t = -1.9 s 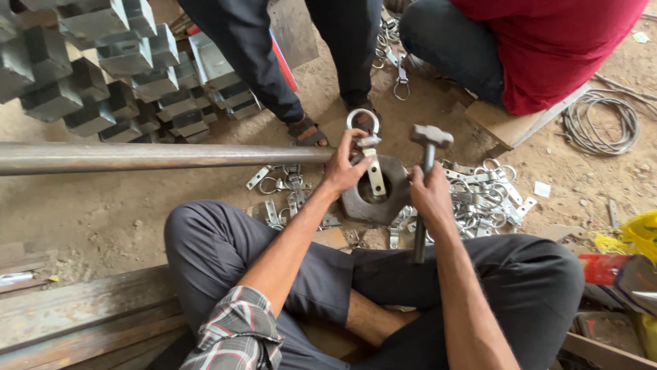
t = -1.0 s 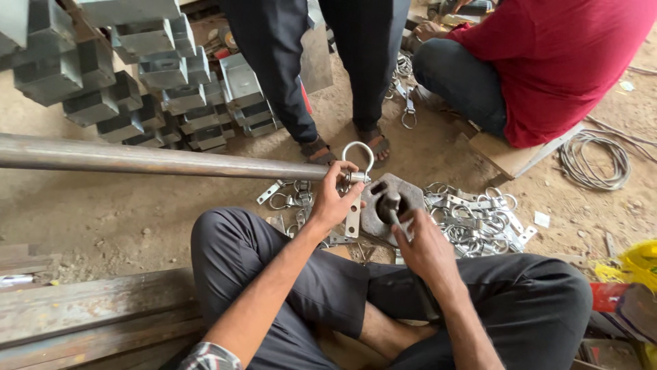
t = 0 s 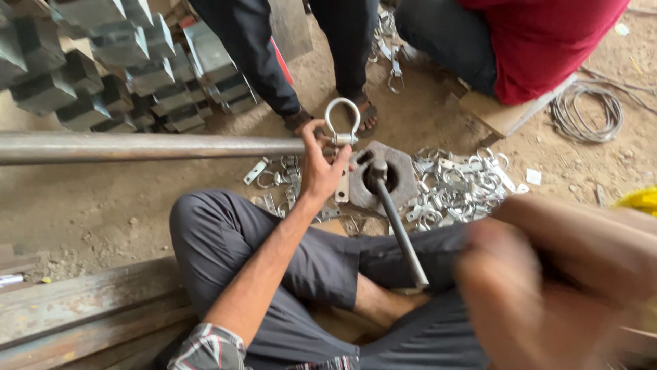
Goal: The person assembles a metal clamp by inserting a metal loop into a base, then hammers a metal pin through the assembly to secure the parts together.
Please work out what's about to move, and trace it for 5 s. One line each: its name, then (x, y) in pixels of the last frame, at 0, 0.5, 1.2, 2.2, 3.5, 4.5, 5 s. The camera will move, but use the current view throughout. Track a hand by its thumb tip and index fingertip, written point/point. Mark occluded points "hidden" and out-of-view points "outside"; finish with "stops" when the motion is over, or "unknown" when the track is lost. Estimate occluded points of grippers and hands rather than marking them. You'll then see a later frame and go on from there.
silver ring clamp with two-hole strap: (343, 146) (333, 145) (365, 166) (374, 172) stops
left hand: (346, 146)/(325, 123) (338, 151)/(326, 135) (369, 173)/(363, 162) (380, 182)/(375, 168) (369, 182)/(362, 188) (371, 186)/(363, 185) (370, 180)/(364, 186)
right hand: (440, 199)/(441, 218) (384, 185)/(416, 166) (379, 184)/(417, 142) (397, 165)/(397, 155) (393, 170)/(386, 162) (396, 166)/(390, 164) (399, 166)/(394, 164)

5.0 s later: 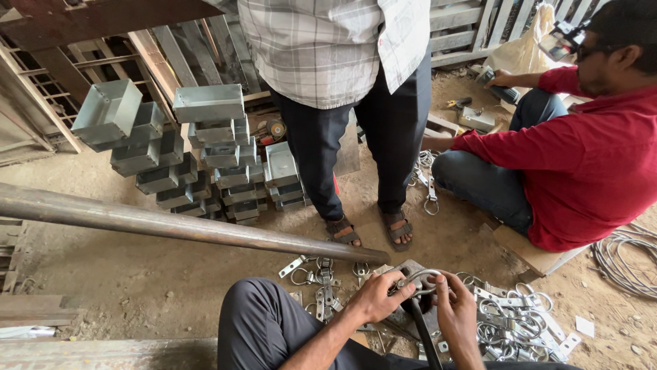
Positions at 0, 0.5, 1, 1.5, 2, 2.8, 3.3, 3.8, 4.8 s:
steel hammer with metal handle: (422, 327) (422, 327) (422, 327) (422, 327) (439, 328) (463, 330) (463, 337) (475, 332) (462, 303)
silver ring clamp with two-hole strap: (413, 283) (414, 284) (412, 282) (419, 281) (401, 253) (410, 260) (408, 268) (441, 251) (430, 279)
left hand: (413, 288)/(405, 292) (417, 297)/(408, 293) (418, 301)/(409, 290) (402, 298)/(401, 297) (390, 276)/(385, 260) (404, 281)/(393, 266) (430, 241)/(424, 247) (431, 276)/(427, 269) (409, 299)/(416, 296)
right hand: (441, 279)/(435, 275) (441, 280)/(434, 279) (440, 278)/(432, 279) (453, 279)/(456, 271) (422, 319)/(422, 292) (444, 314)/(458, 285) (446, 316)/(458, 291) (462, 309)/(476, 289) (450, 299)/(457, 265)

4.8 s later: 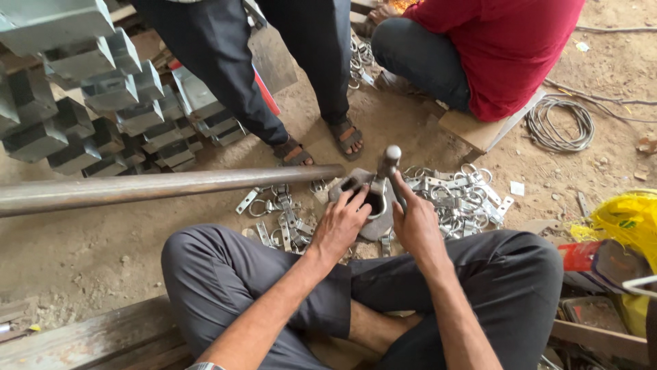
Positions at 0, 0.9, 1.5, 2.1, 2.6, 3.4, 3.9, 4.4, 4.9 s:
steel hammer with metal handle: (402, 206) (414, 230) (423, 215) (414, 223) (414, 217) (415, 214) (419, 214) stops
silver ring clamp with two-hole strap: (376, 189) (377, 185) (369, 184) (365, 200) (363, 197) (365, 195) stops
left hand: (358, 213)/(364, 208) (357, 215)/(360, 213) (351, 203)/(348, 202) (341, 194)/(341, 204) (340, 187)/(346, 193) (339, 194)/(343, 199) (342, 193)/(345, 201) (339, 193)/(344, 202) (345, 186)/(346, 197)
right hand: (395, 204)/(398, 170) (397, 214)/(405, 186) (411, 206)/(424, 187) (409, 210)/(420, 189) (409, 208)/(423, 188) stops

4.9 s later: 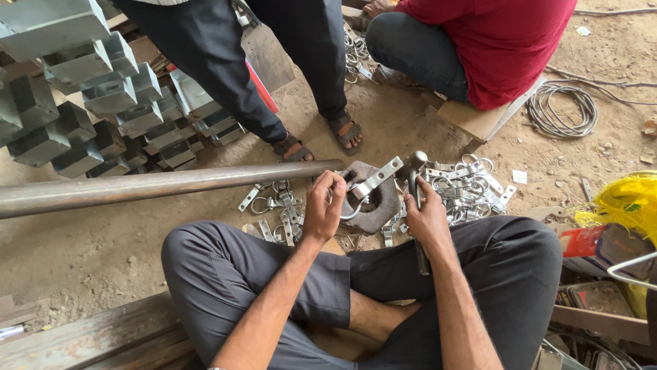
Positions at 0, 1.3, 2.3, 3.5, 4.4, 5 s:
steel hammer with metal handle: (417, 203) (421, 194) (401, 201) (400, 203) (398, 206) (414, 206)
left hand: (342, 181)/(343, 192) (372, 200)/(353, 167) (372, 204)/(347, 172) (369, 204)/(345, 172) (367, 204)/(349, 174) (357, 187)/(346, 175)
right hand: (407, 197)/(421, 178) (415, 185)/(426, 160) (392, 201)/(400, 169) (388, 198)/(396, 165) (386, 205)/(393, 173) (406, 197)/(418, 171)

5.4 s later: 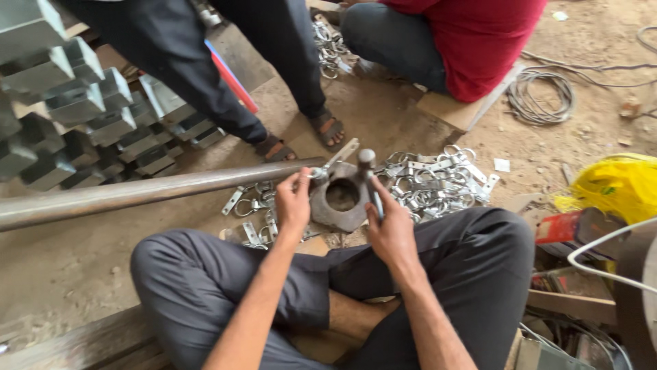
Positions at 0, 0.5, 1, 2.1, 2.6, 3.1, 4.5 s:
steel hammer with metal handle: (377, 203) (374, 206) (383, 208) (380, 204) (381, 205) (368, 210) (377, 226)
silver ring clamp with two-hole strap: (326, 169) (400, 133) hidden hidden hidden hidden hidden
silver ring clamp with two-hole strap: hidden hidden hidden hidden hidden (263, 204) (292, 181)
left hand: (307, 170)/(311, 175) (358, 117)/(386, 122) (281, 214)/(276, 213) (278, 242)/(277, 244) (274, 232)/(272, 235) (268, 209)/(267, 213) (285, 160)/(288, 151)
right hand: (367, 204)/(373, 172) (365, 209)/(368, 171) (373, 210)/(380, 173) (372, 211)/(379, 174) (373, 209)/(379, 171) (360, 216)/(365, 177) (367, 229)/(369, 190)

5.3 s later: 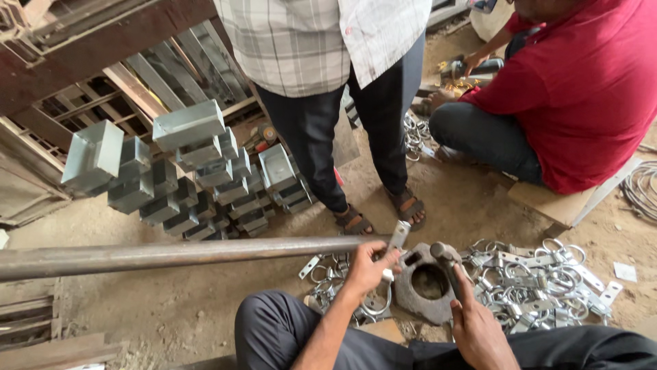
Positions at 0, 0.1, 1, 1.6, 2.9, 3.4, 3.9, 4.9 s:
steel hammer with metal handle: (460, 296) (455, 293) (456, 285) (452, 288) (444, 296) (448, 286) (452, 276) (488, 248)
left hand: (399, 253)/(399, 255) (401, 258)/(396, 257) (410, 267)/(396, 259) (395, 293)/(375, 263) (393, 307)/(378, 246) (385, 290)/(375, 260) (387, 290)/(376, 262) (360, 281)/(367, 262)
right hand: (453, 301)/(459, 259) (451, 301)/(458, 261) (449, 288)/(450, 251) (445, 295)/(448, 258) (436, 300)/(448, 259) (440, 283)/(449, 257) (442, 273)/(449, 238) (466, 248)/(482, 256)

